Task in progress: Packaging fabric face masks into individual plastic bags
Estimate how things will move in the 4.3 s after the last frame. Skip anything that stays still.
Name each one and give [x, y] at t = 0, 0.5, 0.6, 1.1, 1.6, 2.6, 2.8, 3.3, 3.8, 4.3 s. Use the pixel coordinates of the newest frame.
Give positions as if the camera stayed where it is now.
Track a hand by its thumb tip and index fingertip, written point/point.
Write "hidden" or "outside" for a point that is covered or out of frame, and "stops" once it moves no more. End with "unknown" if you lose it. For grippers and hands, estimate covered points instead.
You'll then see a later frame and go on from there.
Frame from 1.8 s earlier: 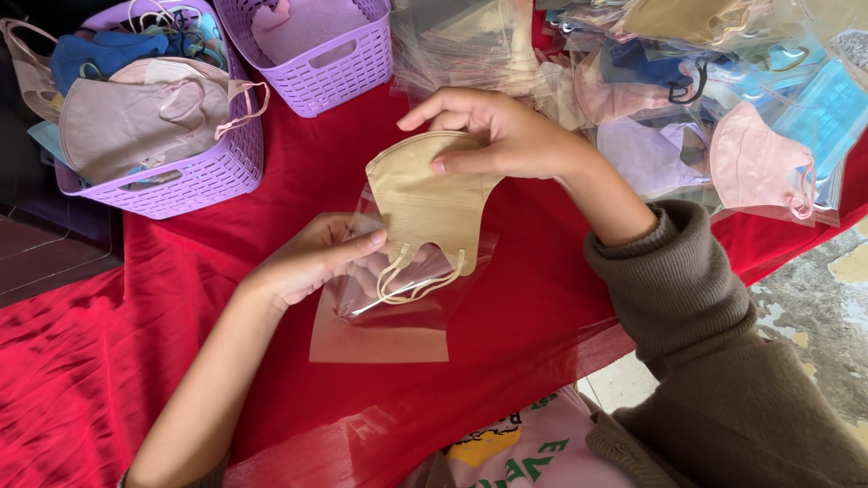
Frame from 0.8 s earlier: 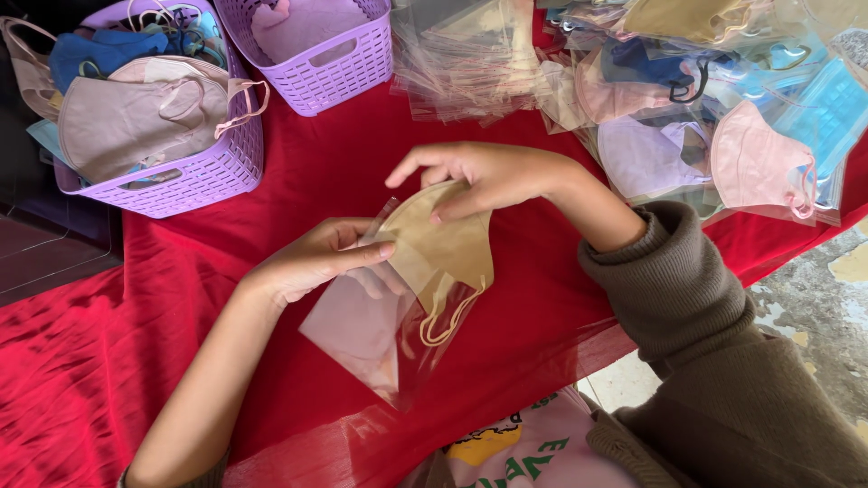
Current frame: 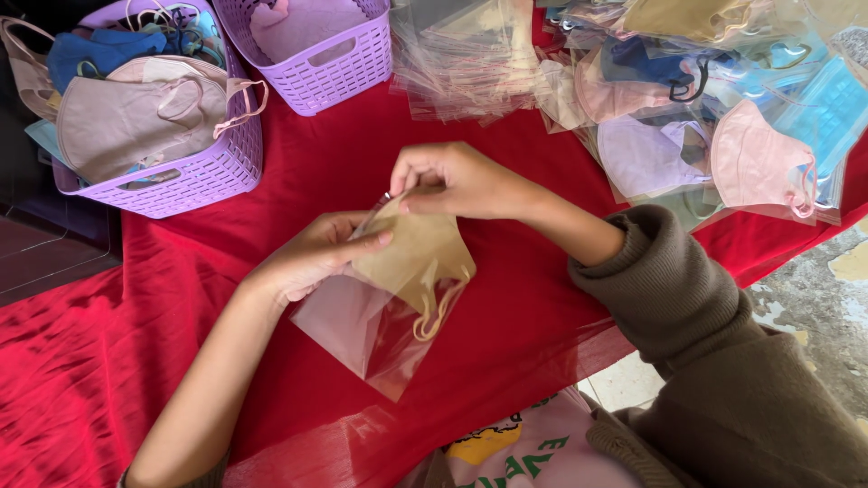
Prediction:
beige fabric face mask: [415, 253] [406, 236] [403, 227] [391, 233] [394, 258] [388, 271] [388, 276] [383, 279] [366, 232] [393, 226]
clear plastic bag: [382, 296] [384, 278] [386, 274] [384, 263] [386, 268] [391, 270] [391, 267] [387, 268] [370, 214] [391, 212]
left hand: [388, 238]/[398, 230] [382, 231]/[393, 217] [381, 227]/[393, 211] [380, 218]/[389, 201] [381, 222]/[390, 204] [387, 219]/[397, 198] [385, 214]/[394, 196] [383, 212]/[394, 197] [333, 169]/[339, 148] [397, 219]/[364, 172]
right hand: [401, 207]/[396, 191] [403, 185]/[395, 164] [413, 180]/[399, 149] [404, 186]/[395, 154] [400, 205]/[394, 183] [391, 208]/[386, 201] [386, 210]/[382, 202] [390, 212]/[382, 208] [398, 189]/[405, 124] [391, 203]/[385, 148]

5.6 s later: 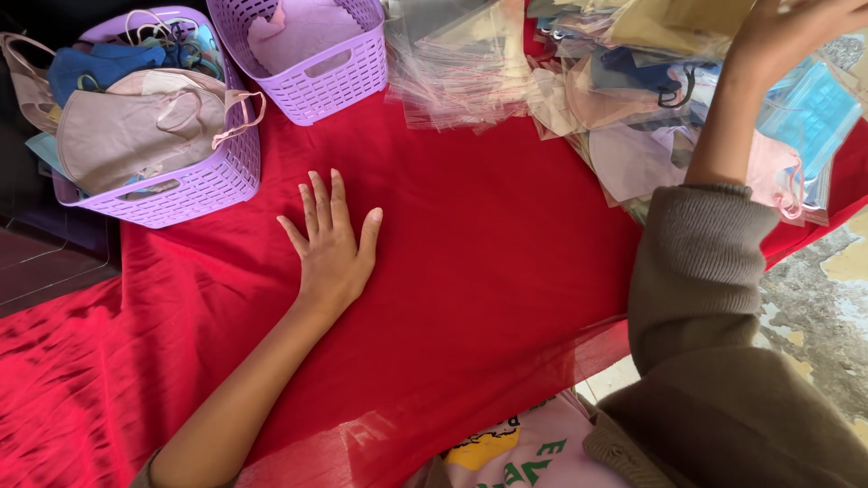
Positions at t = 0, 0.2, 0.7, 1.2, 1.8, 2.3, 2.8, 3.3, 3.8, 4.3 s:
pale pink fabric face mask: [132, 138] [132, 138] [132, 138] [126, 129] [135, 127] [135, 90] [133, 83] [21, 23] [405, 265] [396, 251]
left hand: [376, 212]/[333, 175] [377, 214]/[335, 175] [352, 197]/[317, 147] [98, 153]/[80, 164] [126, 142]/[129, 177] [154, 137]/[166, 112] [192, 140]/[146, 124] [29, 60]/[19, 70] [386, 235]/[404, 230] [408, 218]/[406, 178]

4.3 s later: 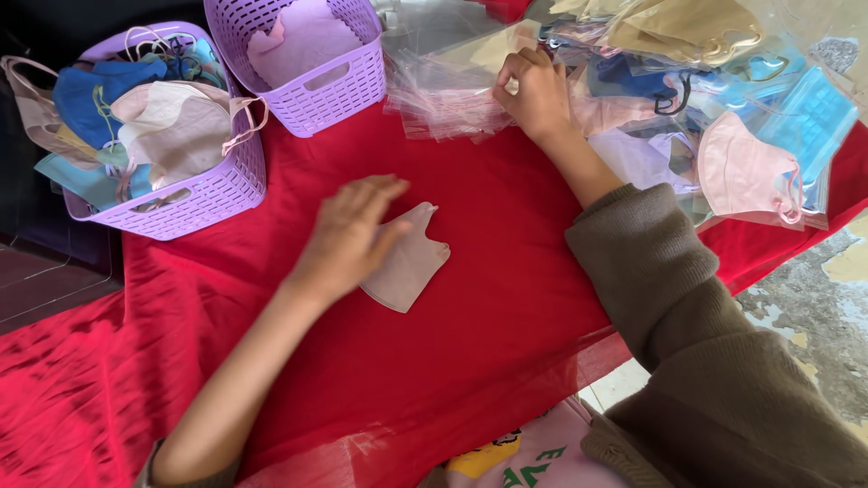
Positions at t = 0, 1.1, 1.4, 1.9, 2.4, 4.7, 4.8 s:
pale pink fabric face mask: [404, 260] [404, 260] [404, 260] [393, 266] [390, 246] [447, 55] [449, 76]
clear plastic bag: hidden [420, 231] [390, 222] [386, 235] [360, 220] [390, 218] [391, 221]
left hand: [409, 228]/[407, 188] [383, 233]/[439, 215] [383, 207]/[402, 205] [374, 237]/[393, 218] [334, 191]/[354, 182] [372, 218]/[387, 193] [370, 217]/[386, 193]
right hand: [500, 92]/[505, 90] [452, 167]/[443, 178] [428, 154]/[419, 170] [395, 268]/[368, 239] [393, 290]/[370, 276] outside/[575, 41] [496, 13]/[579, 56]

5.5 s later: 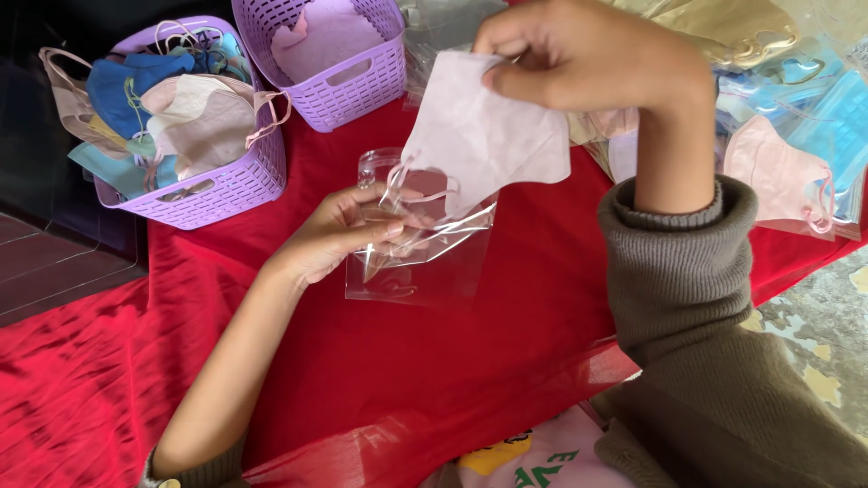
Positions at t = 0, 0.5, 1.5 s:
pale pink fabric face mask: [486, 133] [454, 186] [443, 236]
clear plastic bag: [419, 230] [424, 241] [424, 286]
left hand: [401, 231]/[420, 198] [405, 229]/[409, 220] [406, 243]/[421, 234]
right hand: [489, 81]/[509, 95] [426, 156]/[417, 150] [404, 209]/[395, 207]

